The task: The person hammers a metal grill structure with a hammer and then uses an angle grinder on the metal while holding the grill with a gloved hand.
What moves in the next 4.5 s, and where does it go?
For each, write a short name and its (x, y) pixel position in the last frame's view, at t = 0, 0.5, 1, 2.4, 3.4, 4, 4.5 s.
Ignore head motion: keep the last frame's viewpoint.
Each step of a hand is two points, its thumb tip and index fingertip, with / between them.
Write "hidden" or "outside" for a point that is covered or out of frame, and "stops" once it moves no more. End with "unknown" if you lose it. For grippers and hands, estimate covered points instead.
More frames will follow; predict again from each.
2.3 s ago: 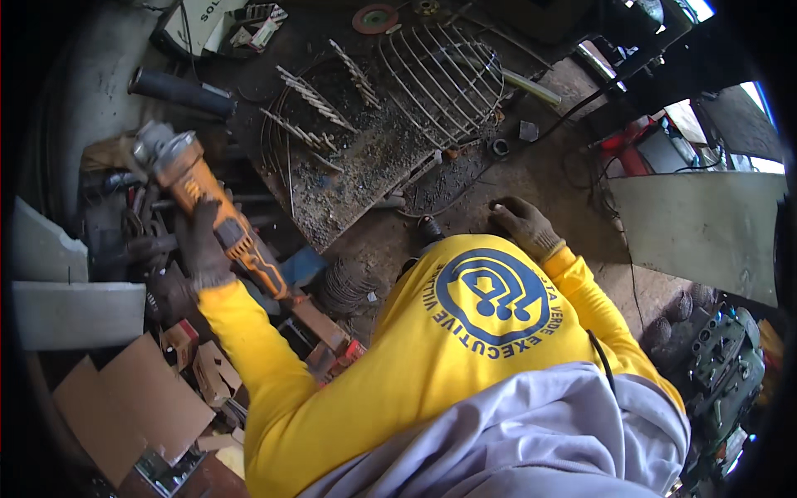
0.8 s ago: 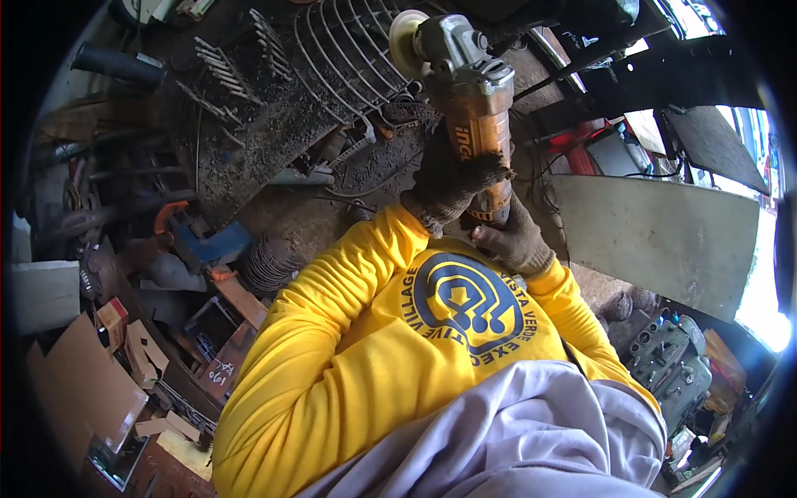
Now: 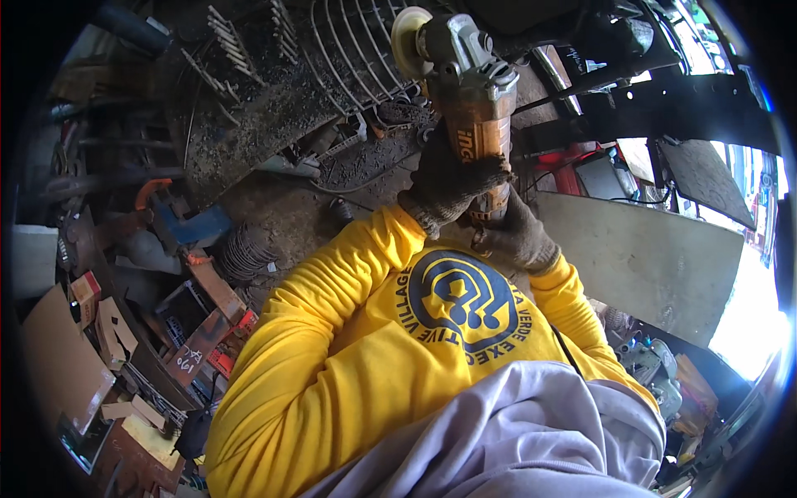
orange angle grinder: (479, 132) (475, 124) (490, 130) (517, 170) (465, 168) (434, 161) (432, 156)
curved metal wire grill: (364, 47) (364, 47) (364, 47) (358, 11) (381, 71) (394, 73) (399, 73)
left hand: (500, 168)/(483, 118) (494, 164)/(476, 115) (514, 177)/(488, 116) outside (331, 10)/(321, 9) (352, 23)/(318, 5) (353, 27)/(321, 4)
right hand: (479, 238)/(478, 174) (465, 229)/(479, 185) (518, 170)/(526, 103) (505, 183)/(518, 152) (443, 200)/(463, 142) (424, 196)/(439, 137) (422, 191)/(438, 132)

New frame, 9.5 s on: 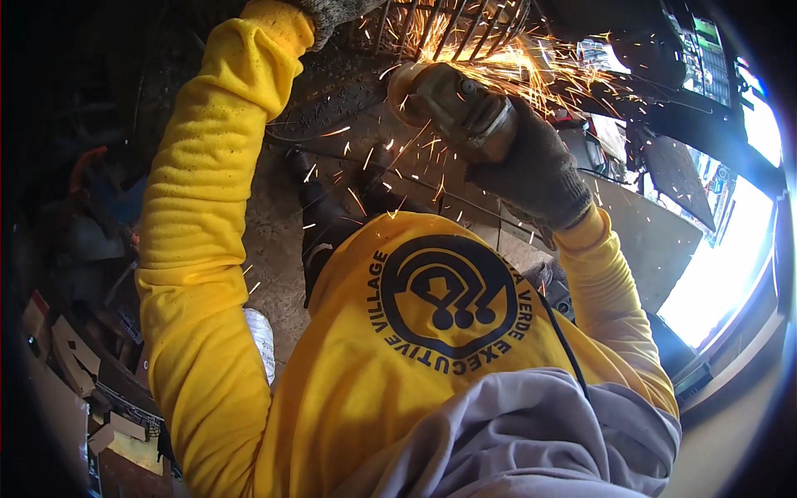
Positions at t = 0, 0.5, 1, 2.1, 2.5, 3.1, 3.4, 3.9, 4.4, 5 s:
orange angle grinder: (483, 128) (482, 125) (475, 131) (508, 184) (522, 182) (547, 104) (474, 50) (229, 66) hidden hidden
curved metal wire grill: (448, 25) (460, 23) (453, 24) outside outside outside stops
left hand: outside outside outside outside outside (418, 192)/(401, 146) (416, 167)/(378, 108) (271, 244)/(274, 83) unknown
right hand: (468, 172)/(480, 103) (470, 170)/(486, 102) (463, 170)/(482, 104) (480, 216)/(500, 154) (493, 211)/(509, 154) (537, 86)/(546, 49) (488, 26)/outside (243, 17)/outside (422, 144)/(402, 114) (445, 159)/(431, 144)

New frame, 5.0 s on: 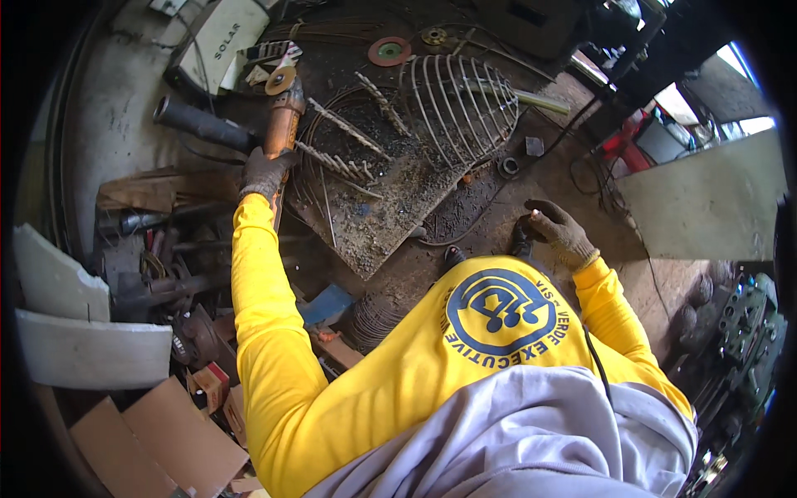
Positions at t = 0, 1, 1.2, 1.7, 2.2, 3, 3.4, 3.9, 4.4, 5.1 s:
curved metal wire grill: (458, 107) (458, 107) (458, 107) (462, 106) (474, 110) (428, 154) (459, 146) (633, 156) (674, 283) (629, 232)
metal hammer: (511, 95) (511, 95) (511, 95) (511, 95) (511, 95) (489, 90) (558, 112) (635, 131) (594, 179) (631, 239)
left hand: (293, 156)/(267, 155) (295, 163)/(263, 164) (291, 163)/(256, 162) (414, 154)/(379, 128) (436, 100)/(413, 101) (374, 232)/(384, 182) (392, 213)/(418, 169) (490, 187)/(508, 174) (584, 224)/(582, 184) (566, 211)/(540, 212)
right hand: (534, 211)/(526, 205) (502, 133)/(497, 132) (504, 126)/(491, 130) (508, 116)/(504, 123) (536, 82)/(539, 74) (486, 101)/(488, 91) (553, 135)/(534, 128) (612, 140)/(605, 130) (599, 221)/(595, 190) (626, 258)/(624, 236)

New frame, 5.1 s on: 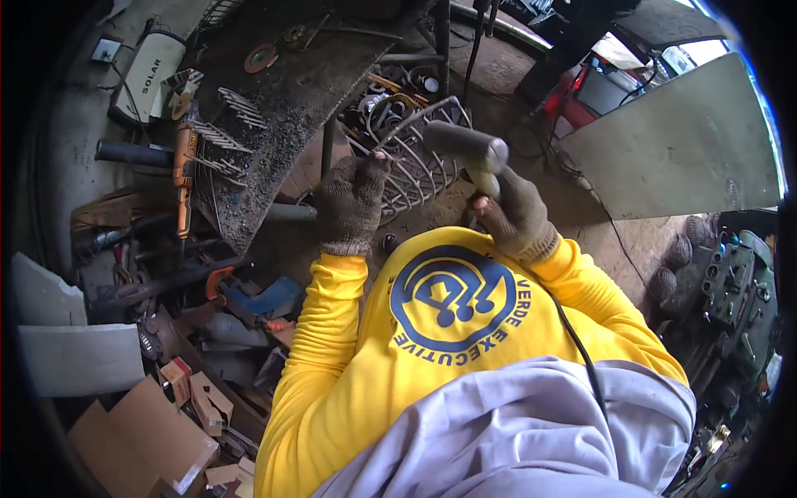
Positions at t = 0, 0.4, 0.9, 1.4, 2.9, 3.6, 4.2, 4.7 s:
curved metal wire grill: (413, 159) (430, 144) (402, 133) (401, 139) (387, 141) (391, 136) (411, 142) (427, 150)
metal hammer: (481, 177) (488, 156) (471, 144) (522, 144) (470, 150) (494, 107) (498, 99) (505, 114)
left hand: (389, 162)/(375, 170) (405, 145)/(390, 158) (372, 134)/(358, 149) (360, 139)/(349, 162) (346, 143)/(339, 161) (332, 152)/(329, 166) (359, 177)/(346, 164) (387, 140)/(384, 134)
right hand: (475, 200)/(474, 176) (488, 184)/(486, 160) (479, 174)/(479, 152) (497, 170)/(486, 147) (458, 177)/(462, 146) (474, 136)/(478, 123) (484, 115)/(475, 104) (479, 132)/(478, 117)

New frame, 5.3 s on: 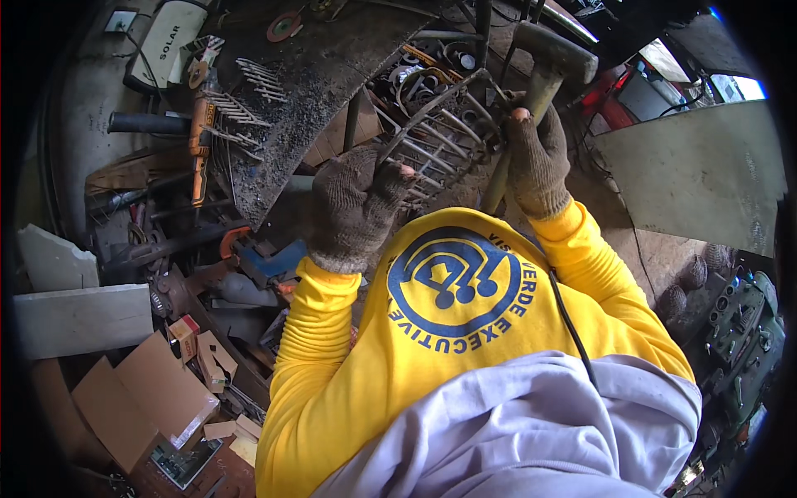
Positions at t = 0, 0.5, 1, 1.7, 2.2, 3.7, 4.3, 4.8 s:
curved metal wire grill: (442, 139) (411, 122) (415, 118) (424, 125) (407, 123) (400, 112) (407, 121) (420, 123)
metal hammer: (536, 100) (485, 169) (535, 202) (590, 193) (492, 153) (531, 186) (520, 192) (533, 158)
left hand: (415, 170)/(398, 161) (405, 160)/(382, 156) (401, 156)/(384, 147) (392, 140)/(375, 143) (371, 125)/(361, 142) (371, 125)/(355, 134) (377, 137)/(365, 145) (379, 137)/(371, 143)
right hand: (514, 111)/(506, 97) (473, 195)/(469, 154) (495, 194)/(483, 182) (515, 203)/(510, 153) (476, 178)/(487, 150) (471, 185)/(477, 140) (472, 198)/(476, 153) (492, 189)/(500, 148)

